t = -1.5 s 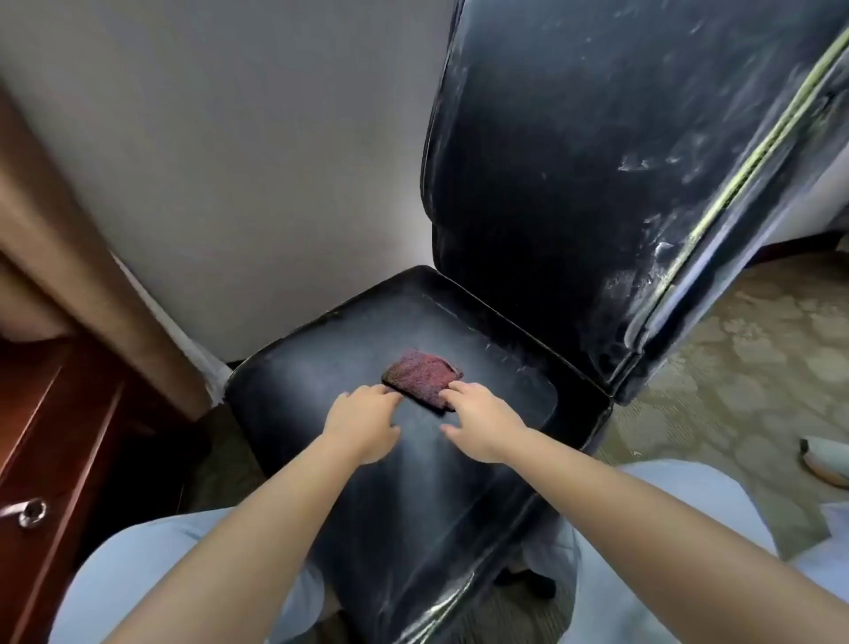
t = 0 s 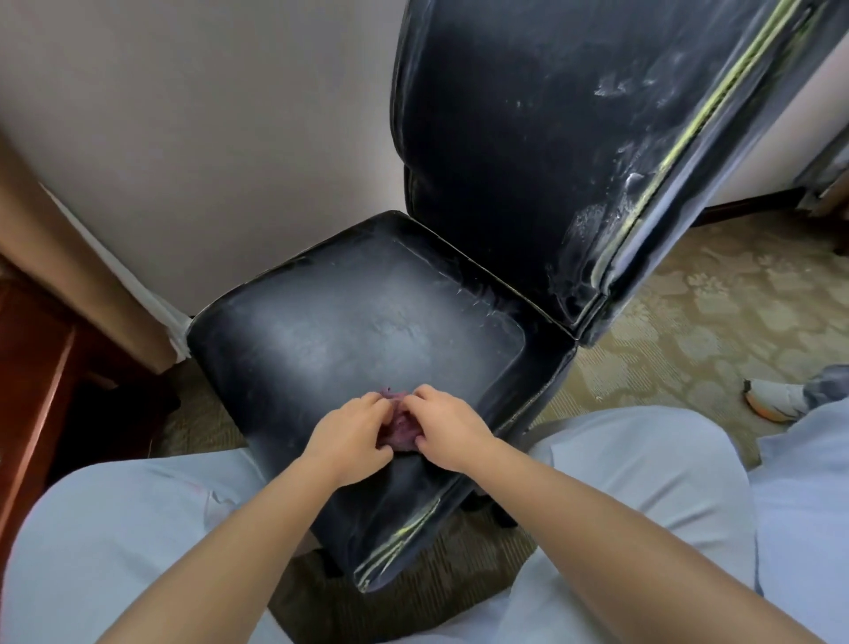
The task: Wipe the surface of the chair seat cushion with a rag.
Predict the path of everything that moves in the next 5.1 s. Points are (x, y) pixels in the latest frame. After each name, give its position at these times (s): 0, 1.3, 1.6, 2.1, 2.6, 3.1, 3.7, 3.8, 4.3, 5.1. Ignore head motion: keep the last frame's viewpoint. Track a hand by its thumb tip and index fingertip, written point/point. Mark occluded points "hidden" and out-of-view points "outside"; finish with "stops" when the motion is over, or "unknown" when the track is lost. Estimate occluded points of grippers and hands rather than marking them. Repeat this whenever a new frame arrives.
dark red rag: (399, 426) (382, 450) (376, 459) (403, 509) (412, 476) (419, 448) (391, 457) (395, 451) (390, 445) (356, 456)
black leather swivel chair: (411, 332) (411, 332) (411, 332) (411, 332) (413, 332) (414, 313) stops
left hand: (389, 442)/(384, 423) (364, 456)/(359, 420) (358, 464)/(354, 444) (381, 499)/(366, 415) (383, 508)/(367, 411) (371, 464)/(359, 377) (378, 499)/(359, 398) (372, 498)/(357, 397) (339, 490)/(333, 392) (331, 487)/(320, 397)
right hand: (415, 430)/(407, 411) (384, 458)/(377, 418) (385, 458)/(383, 433) (409, 515)/(405, 493) (421, 480)/(410, 480) (442, 454)/(423, 444) (412, 471)/(399, 464) (410, 455)/(395, 448) (411, 462)/(395, 452) (374, 475)/(358, 466)

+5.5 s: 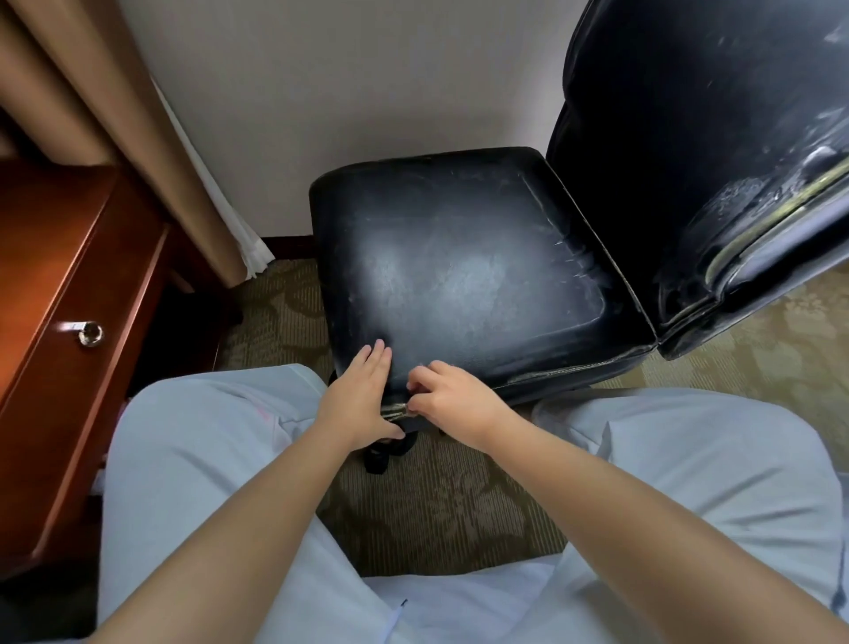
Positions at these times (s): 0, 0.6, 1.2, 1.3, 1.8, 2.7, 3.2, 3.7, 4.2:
dark red rag: (414, 402) (454, 416) (422, 414) (410, 409) (410, 411) (404, 410) (399, 411) (407, 411) (403, 416)
left hand: (410, 424)/(388, 336) (414, 439)/(398, 346) (409, 437)/(399, 346) (408, 436)/(398, 347) (407, 438)/(399, 350) (400, 437)/(385, 347) stops
right hand: (427, 423)/(416, 412) (462, 428)/(453, 420) (433, 431)/(426, 423) (417, 438)/(410, 429) (418, 441)/(408, 432) (415, 441)/(398, 424) (407, 442)/(392, 429) (412, 439)/(402, 430) (409, 441)/(399, 428)

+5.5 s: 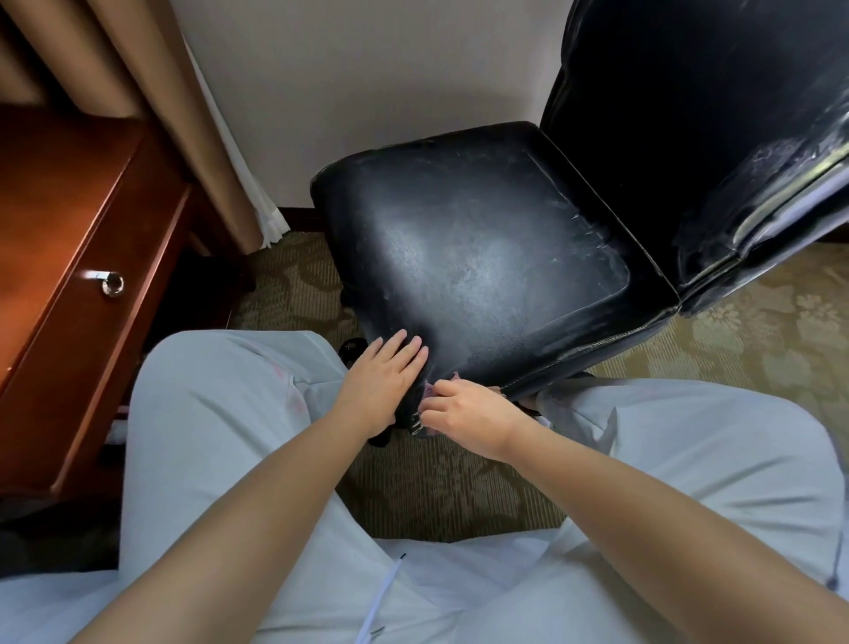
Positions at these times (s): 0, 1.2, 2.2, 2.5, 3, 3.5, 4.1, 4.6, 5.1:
dark red rag: (428, 401) (433, 408) (457, 402) (461, 395) (474, 391) (446, 411) (460, 395) (464, 396) (453, 380)
left hand: (403, 402)/(428, 337) (406, 383)/(433, 334) (411, 382)/(435, 332) (411, 384)/(435, 334) (393, 390)/(431, 335) (394, 384)/(430, 332) (398, 389)/(430, 332) (402, 403)/(419, 330) (423, 394)/(425, 314)
right hand: (441, 434)/(432, 428) (447, 425)/(435, 427) (428, 440)/(421, 439) (444, 432)/(436, 430) (444, 431)/(433, 430) (417, 455)/(410, 449) (433, 429)/(412, 421) (463, 400)/(448, 395) (458, 396)/(454, 376)

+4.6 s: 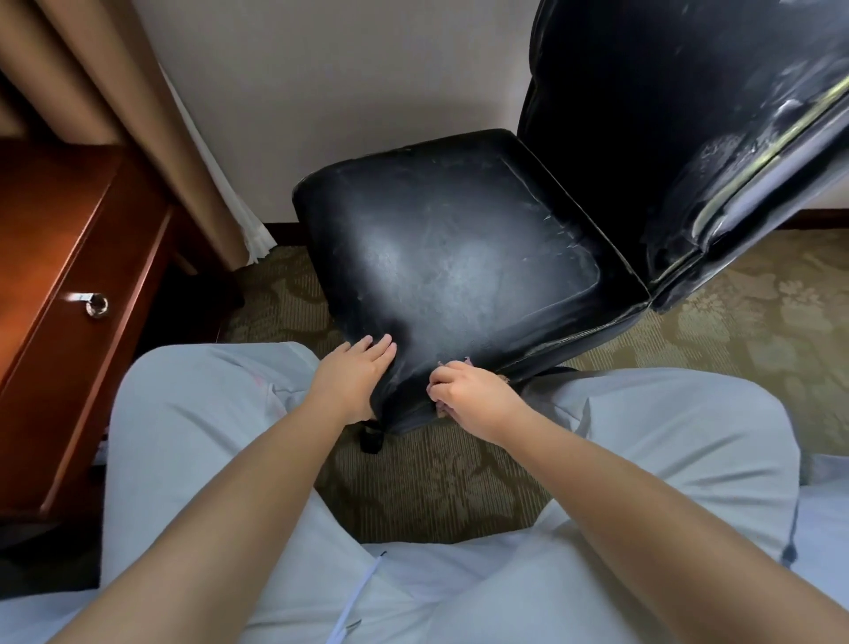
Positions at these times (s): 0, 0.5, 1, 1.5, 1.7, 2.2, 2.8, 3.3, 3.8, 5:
dark red rag: (443, 396) (432, 381) (423, 374) (456, 388) (460, 388) (465, 385) (481, 376) (477, 380) (464, 386) (509, 382)
left hand: (383, 406)/(396, 333) (403, 396)/(401, 318) (396, 388)/(409, 313) (403, 369)/(435, 305) (424, 373)/(441, 302) (439, 382)/(443, 303) (441, 375)/(471, 300) (450, 374)/(474, 299) (449, 372)/(473, 298) (500, 369)/(531, 310)
right hand: (442, 400)/(427, 395) (438, 396)/(432, 376) (426, 392)/(429, 380) (457, 376)/(461, 360) (462, 364)/(467, 359) (483, 348)/(483, 344) (492, 346)/(496, 341) (491, 344)/(493, 344) (484, 353)/(483, 351) (538, 356)/(537, 358)

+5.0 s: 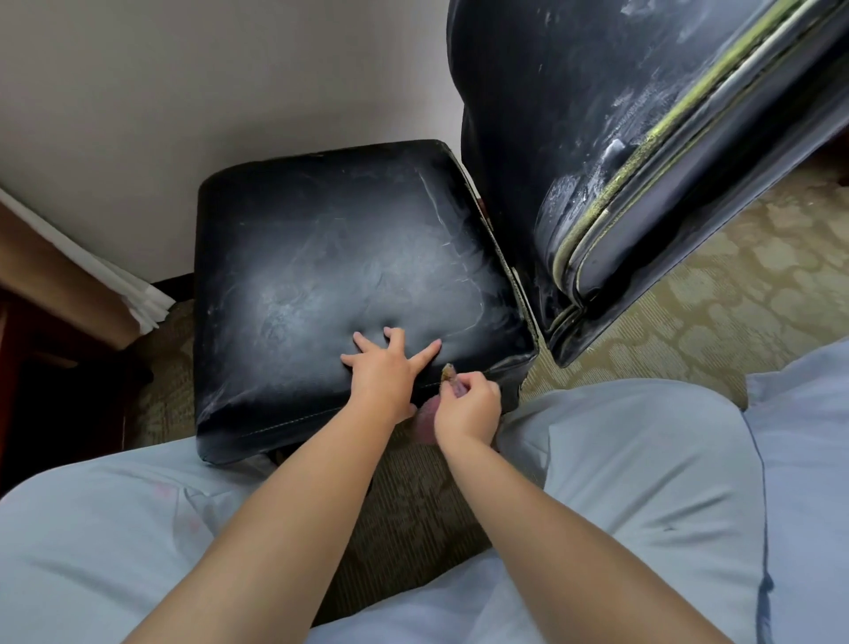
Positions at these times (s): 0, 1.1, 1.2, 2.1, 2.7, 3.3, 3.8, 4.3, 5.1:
dark red rag: (431, 414) (463, 393) (464, 393) (509, 347) (527, 321) (535, 299) (542, 292) (547, 281) (545, 255)
left hand: (420, 401)/(437, 330) (411, 396)/(460, 323) (416, 403)/(461, 322) (470, 377)/(490, 291) (500, 333)/(507, 264) (524, 328)/(522, 254) (526, 327)/(517, 247) (526, 327)/(517, 247) (529, 276)/(518, 247)
right hand: (454, 379)/(455, 379) (490, 352)/(491, 358) (490, 348)/(489, 357) (510, 303)/(530, 309) (527, 283)/(531, 283) (543, 269)/(548, 271) (560, 252)/(560, 257) (559, 247)/(560, 250) (550, 250)/(542, 246)

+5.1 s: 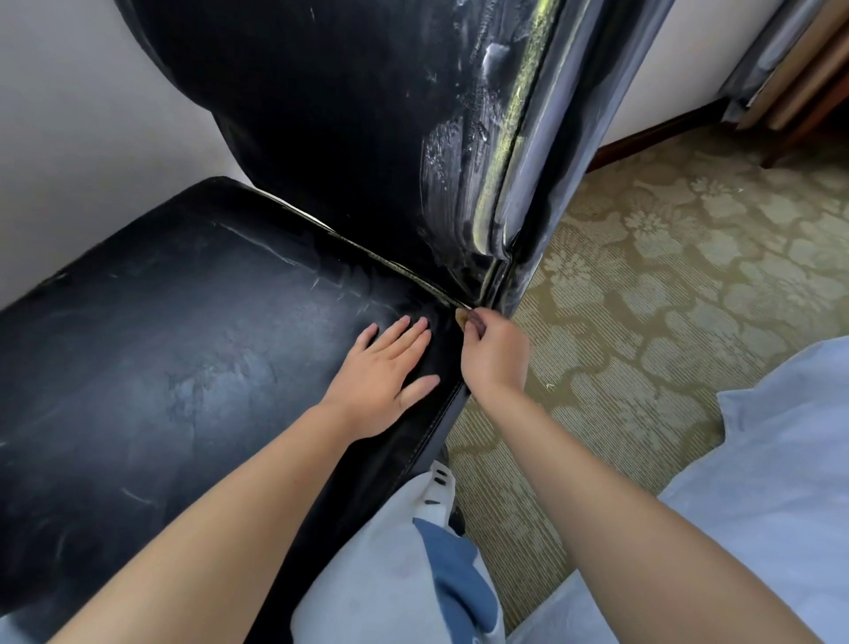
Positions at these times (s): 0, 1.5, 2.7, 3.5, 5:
dark red rag: (470, 323) (459, 322) (498, 338) (498, 341) (462, 308)
left hand: (444, 377)/(432, 319) (408, 344)/(405, 325) (403, 332)/(398, 291) (391, 323)/(384, 289) (360, 314)/(361, 279)
right hand: (474, 318)/(465, 310) (470, 315)/(466, 312) (435, 285)/(434, 292) (429, 298)/(433, 300) (389, 264)/(394, 264)

